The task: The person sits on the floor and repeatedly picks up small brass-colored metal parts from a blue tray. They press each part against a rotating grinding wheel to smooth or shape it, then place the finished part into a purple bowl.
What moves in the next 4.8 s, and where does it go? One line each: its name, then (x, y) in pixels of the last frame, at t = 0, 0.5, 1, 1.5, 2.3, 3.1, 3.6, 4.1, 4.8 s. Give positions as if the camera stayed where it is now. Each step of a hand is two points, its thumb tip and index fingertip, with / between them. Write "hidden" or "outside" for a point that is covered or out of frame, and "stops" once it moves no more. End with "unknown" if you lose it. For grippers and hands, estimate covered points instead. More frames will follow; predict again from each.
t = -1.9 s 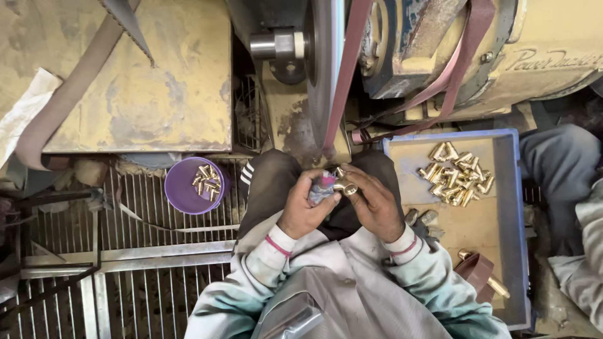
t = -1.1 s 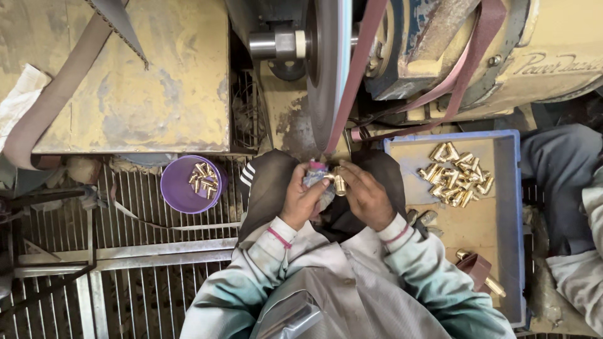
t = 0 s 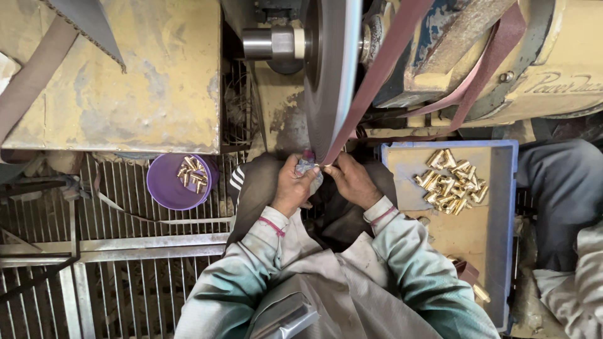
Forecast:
pink polishing compound wrapped in rag: (307, 166) (308, 168) (310, 180) (255, 219) (330, 234) (325, 230) (323, 225) (318, 214) (318, 182)
brass tee fitting: (319, 169) (323, 169) (343, 191) (268, 201) hidden hidden hidden hidden hidden
brass tee fitting: hidden hidden hidden hidden hidden (437, 205) (348, 223) (341, 218) (336, 180)
left hand: (316, 168)/(312, 160) (316, 167)/(312, 162) (320, 194)/(313, 171) (258, 213)/(256, 205) (336, 245)/(339, 235) (331, 231)/(332, 225) (329, 233)/(331, 214) (330, 223)/(328, 212) (328, 185)/(323, 175)
right hand: (327, 169)/(329, 157) (329, 158)/(325, 159) (354, 200)/(363, 187) (327, 241)/(326, 230) (404, 201)/(420, 185) (452, 206)/(444, 197) (347, 230)/(347, 215) (338, 231)/(342, 206) (345, 183)/(343, 171)

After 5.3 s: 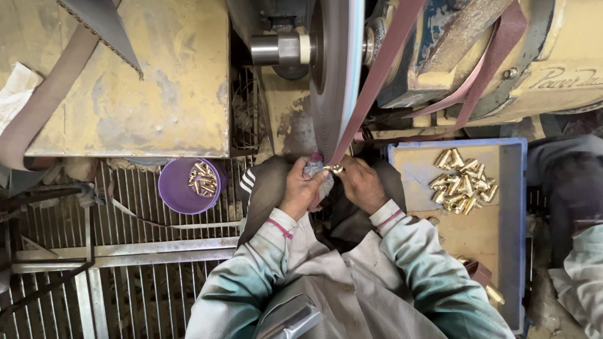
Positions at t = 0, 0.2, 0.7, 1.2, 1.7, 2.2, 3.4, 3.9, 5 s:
pink polishing compound wrapped in rag: (316, 169) (312, 169) (311, 169) (311, 167) (330, 214) (321, 191) (309, 168) (310, 170) (234, 227)
brass tee fitting: (334, 169) (331, 167) (328, 175) (332, 169) (355, 210) (343, 199) (322, 170) (328, 172) hidden
left hand: (327, 172)/(321, 161) (323, 171)/(319, 160) (321, 170)/(317, 163) (324, 171)/(316, 166) (344, 226)/(335, 201) (333, 196)/(329, 186) (319, 171)/(314, 164) (318, 169)/(313, 162) (228, 212)/(231, 208)
right hand: (339, 173)/(339, 162) (334, 172)/(335, 161) (330, 170)/(326, 165) (339, 156)/(329, 167) (359, 221)/(359, 200) (354, 206)/(348, 187) (328, 170)/(330, 159) (333, 160)/(330, 161) (329, 232)/(325, 220)

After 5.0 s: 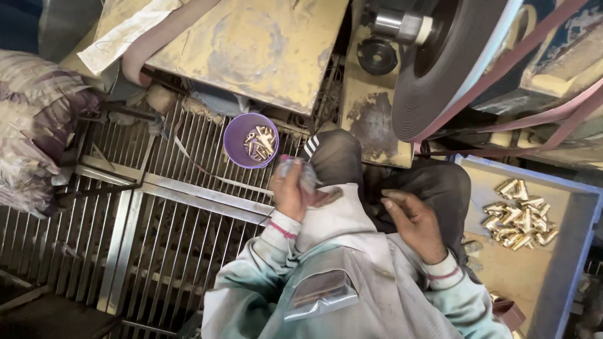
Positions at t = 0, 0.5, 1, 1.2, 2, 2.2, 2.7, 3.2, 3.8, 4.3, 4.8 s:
pink polishing compound wrapped in rag: (298, 177) (371, 210) (362, 206) (358, 209) (360, 209) (359, 210) (363, 212) (375, 199) (378, 190) (382, 168) (379, 155)
brass tee fitting: hidden hidden hidden hidden hidden hidden (485, 225) (451, 209) (400, 198) (402, 170) (397, 158)
pile of brass fittings: (519, 216) (519, 216) (510, 214) (501, 220) (483, 208) (480, 199) stops
left hand: (297, 161)/(300, 159) (377, 220)/(378, 214) (367, 212)/(363, 212) (364, 212)/(364, 210) (366, 212)/(367, 208) (365, 214)/(365, 210) (370, 216)/(369, 212) (383, 202)/(382, 195) (387, 198)/(386, 183) (390, 171)/(387, 164) (389, 160)/(387, 152)
right hand: (389, 203)/(386, 192) (459, 205)/(462, 201) (513, 205)/(544, 216) (523, 211)/(533, 221) (451, 214)/(456, 208) (475, 230)/(495, 228) (480, 223)/(494, 219) (458, 211)/(456, 191) (399, 204)/(408, 186) (408, 175)/(412, 161) (406, 164)/(404, 150)

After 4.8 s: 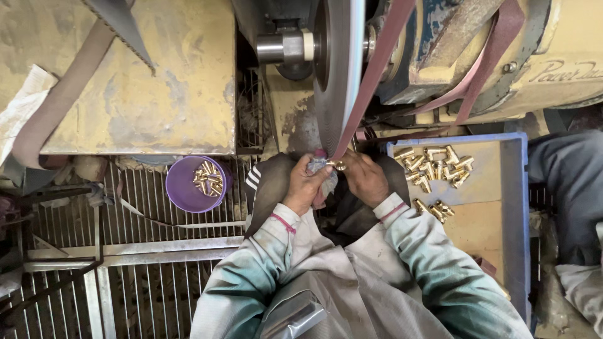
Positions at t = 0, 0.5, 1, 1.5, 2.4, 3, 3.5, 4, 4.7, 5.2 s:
pink polishing compound wrapped in rag: (318, 166) (315, 166) (311, 164) (314, 170) (321, 177) (315, 164) (311, 164) (312, 163) (266, 214) (309, 221)
brass tee fitting: (336, 165) (330, 163) (329, 170) (332, 176) (342, 182) (335, 164) (325, 166) (333, 163) (278, 195) hidden
left hand: (329, 168)/(326, 160) (325, 165)/(321, 157) (321, 164)/(318, 157) (327, 172)/(320, 167) (329, 180)/(324, 168) (325, 166)/(320, 157) (321, 165)/(316, 159) (325, 167)/(318, 159) (272, 206)/(273, 198) (311, 222)/(313, 213)
right hand: (345, 168)/(339, 157) (333, 167)/(334, 157) (332, 161)/(327, 160) (339, 170)/(332, 172) (353, 185)/(345, 170) (338, 167)/(338, 156) (331, 162)/(332, 146) (339, 155)/(327, 153) (329, 222)/(326, 210) (400, 196)/(398, 190)

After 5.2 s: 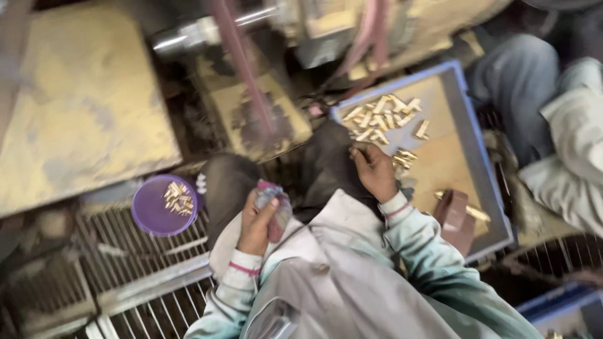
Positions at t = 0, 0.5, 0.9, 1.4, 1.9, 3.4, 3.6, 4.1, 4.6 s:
pink polishing compound wrapped in rag: (271, 202) (281, 203) (279, 209) (283, 209) (275, 183) (258, 158) (259, 157) (257, 156) (279, 186)
brass tee fitting: hidden (391, 155) (400, 153) (341, 174) (297, 179) (274, 153) (277, 157) (279, 152) (300, 178)
left hand: (273, 202)/(274, 193) (289, 204)/(288, 199) (287, 209)/(285, 207) (288, 207)/(287, 198) (288, 190)/(279, 176) (268, 155)/(263, 151) (268, 154)/(262, 152) (268, 152)/(262, 149) (297, 191)/(281, 169)
right hand: (355, 152)/(352, 147) (388, 157)/(391, 147) (407, 148)/(401, 147) (354, 162)/(334, 157) (300, 190)/(294, 172) (277, 154)/(275, 144) (275, 152)/(272, 145) (279, 134)/(278, 148) (305, 179)/(299, 165)

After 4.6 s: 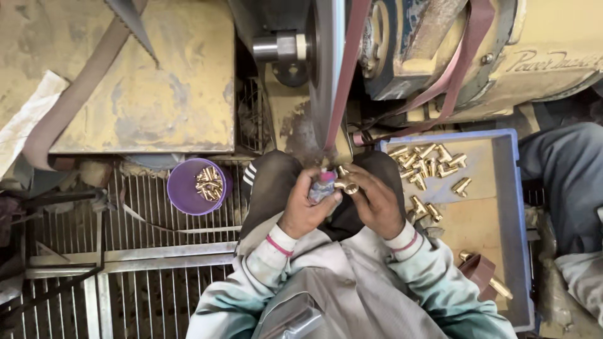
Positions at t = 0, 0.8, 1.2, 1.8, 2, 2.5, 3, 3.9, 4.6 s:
pink polishing compound wrapped in rag: (323, 186) (314, 171) (309, 160) (304, 159) (303, 161) (303, 156) (297, 197) (248, 208) (232, 204)
brass tee fitting: (346, 184) (333, 176) (327, 160) (317, 158) (316, 161) (323, 156) (317, 196) hidden hidden
left hand: (339, 195)/(328, 172) (322, 176)/(317, 165) (318, 161)/(315, 151) (314, 161)/(310, 153) (313, 161)/(310, 155) (315, 158)/(309, 153) (304, 202)/(305, 180) (265, 215)/(244, 196) (248, 201)/(237, 194)
right hand: (349, 186)/(348, 172) (342, 179)/(334, 163) (337, 162)/(330, 148) (322, 159)/(324, 150) (322, 158)/(324, 143) (328, 145)/(320, 154) (323, 209)/(331, 200) (433, 186)/(440, 179) (418, 213)/(424, 208)

